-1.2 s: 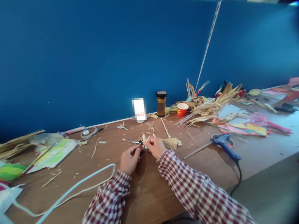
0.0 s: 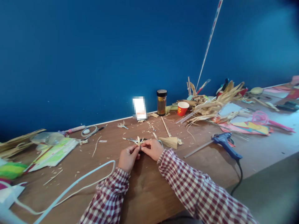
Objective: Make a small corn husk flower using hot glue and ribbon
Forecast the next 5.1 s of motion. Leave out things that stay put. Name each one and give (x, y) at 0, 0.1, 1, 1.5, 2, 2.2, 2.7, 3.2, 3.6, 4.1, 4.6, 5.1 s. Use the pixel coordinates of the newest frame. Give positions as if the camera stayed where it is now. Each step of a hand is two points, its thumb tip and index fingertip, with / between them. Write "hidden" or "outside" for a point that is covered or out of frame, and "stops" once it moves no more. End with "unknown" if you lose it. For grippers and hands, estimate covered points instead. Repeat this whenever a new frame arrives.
small corn husk flower: (139, 142) (139, 143) (140, 143) (137, 141) (137, 142) (137, 142) (137, 142) (134, 140) (134, 141) (127, 139) (123, 140) (137, 142)
light blue ribbon: (160, 143) (160, 143) (161, 144) (142, 148) (141, 149) (140, 149) (141, 150) (140, 147) (141, 147) (145, 146) (151, 139) (162, 139)
left hand: (141, 147)/(141, 146) (141, 147)/(141, 146) (141, 147)/(141, 148) (139, 145)/(138, 146) (139, 145)/(137, 146) (138, 145)/(137, 146) (138, 146)/(137, 146) (137, 144)/(136, 145) (136, 144)/(136, 145) (131, 142)/(130, 143) (128, 141)/(127, 144) (138, 145)/(139, 146)
right hand: (142, 148)/(140, 148) (142, 148)/(140, 148) (141, 150)/(143, 152) (141, 148)/(144, 149) (142, 146)/(144, 147) (142, 148)/(144, 148) (142, 151)/(143, 151) (140, 148)/(142, 150) (142, 145)/(145, 149) (152, 146)/(155, 147) (178, 132)/(176, 128) (142, 145)/(140, 143)

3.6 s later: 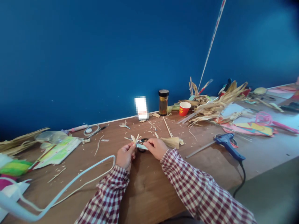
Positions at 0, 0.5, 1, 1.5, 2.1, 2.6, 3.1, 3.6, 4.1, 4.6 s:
small corn husk flower: (135, 140) (129, 139) (125, 139) (139, 141) (141, 142) (141, 141) (140, 142) (143, 143) stops
light blue ribbon: (143, 147) (147, 145) (152, 139) (164, 139) (162, 139) (163, 139) (165, 141) stops
left hand: (138, 143)/(138, 144) (132, 141)/(132, 143) (130, 141)/(129, 143) (140, 144)/(140, 145) (141, 145)/(141, 145) (142, 145)/(142, 145) (141, 147)/(142, 145) (143, 148)/(143, 144) (143, 149)/(144, 148) (144, 149)/(145, 151)
right hand: (144, 144)/(146, 149) (154, 146)/(157, 146) (179, 132)/(178, 128) (144, 145)/(142, 143) (142, 148)/(142, 148) (143, 148)/(142, 148) (143, 148)/(143, 149) (143, 146)/(144, 151) stops

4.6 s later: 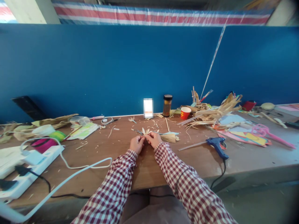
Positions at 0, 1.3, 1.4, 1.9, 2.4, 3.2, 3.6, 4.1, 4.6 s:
small corn husk flower: (146, 133) (146, 133) (146, 132) (147, 132) (145, 133) (143, 133) (141, 133) (140, 134) (138, 134)
light blue ribbon: (164, 134) (164, 134) (164, 134) (164, 134) (164, 134) (163, 134) (147, 138) (150, 139) (157, 136)
left hand: (145, 137)/(146, 140) (146, 137)/(146, 138) (145, 137)/(146, 138) (139, 134)/(140, 134) (144, 136)/(144, 134) (143, 136)/(143, 136) (142, 136)/(142, 137) (141, 137)/(141, 138) (138, 137)/(138, 138)
right hand: (145, 135)/(146, 138) (146, 134)/(147, 137) (146, 134)/(147, 137) (147, 133)/(147, 137) (146, 134)/(146, 138) (145, 137)/(144, 138) (149, 136)/(149, 138) (152, 136)/(153, 138) (162, 128)/(165, 133)

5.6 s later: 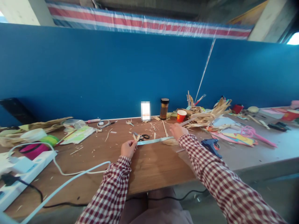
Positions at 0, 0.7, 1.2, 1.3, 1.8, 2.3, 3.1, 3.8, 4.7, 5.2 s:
small corn husk flower: (136, 138) (138, 139) (137, 143) (137, 143) (136, 146) (136, 146) (135, 144) stops
left hand: (138, 140)/(138, 143) (138, 141)/(138, 143) (138, 145)/(137, 146) (138, 145)/(135, 144) (133, 154)/(135, 151) (135, 155)/(138, 151) (135, 155)/(137, 149) (151, 157)/(151, 158) (156, 165)/(153, 166) (130, 152)/(132, 152)
right hand: (170, 129)/(170, 129) (143, 152)/(141, 147) (143, 154)/(142, 151) (143, 154)/(141, 150) (143, 154)/(140, 151) (143, 155)/(140, 152) (169, 139)/(156, 137) (167, 142)/(147, 143) (167, 141)/(146, 143) (175, 142)/(155, 143)

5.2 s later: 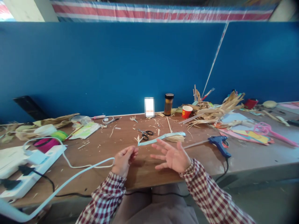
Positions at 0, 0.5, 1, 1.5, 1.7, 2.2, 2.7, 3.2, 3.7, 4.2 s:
left hand: (133, 148)/(135, 148) (159, 163)/(160, 160) (148, 154)/(150, 155) (148, 156)/(146, 146) (150, 156)/(147, 146) (149, 156)/(144, 148) (145, 134)/(141, 130) (144, 130)/(142, 127) stops
right hand: (179, 139)/(158, 140) (170, 144)/(153, 141) (172, 145)/(153, 142) (149, 157)/(147, 153) (152, 151)/(148, 152) (147, 157)/(147, 156) (146, 132)/(143, 135) (146, 130)/(144, 132) (165, 115)/(165, 115) (169, 112)/(168, 112)

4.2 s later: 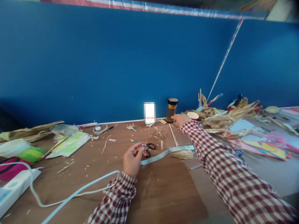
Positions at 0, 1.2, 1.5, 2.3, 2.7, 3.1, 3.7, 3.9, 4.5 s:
left hand: (144, 148)/(142, 143) (144, 149)/(146, 150) (144, 149)/(147, 147) (146, 150)/(148, 148) (145, 150)/(146, 149) (141, 148)/(142, 143) stops
right hand: (174, 121)/(173, 120) (145, 151)/(144, 149) (151, 149)/(152, 149) (150, 153)/(150, 155) (146, 151)/(143, 152) (150, 150)/(143, 142) (150, 151)/(142, 144) stops

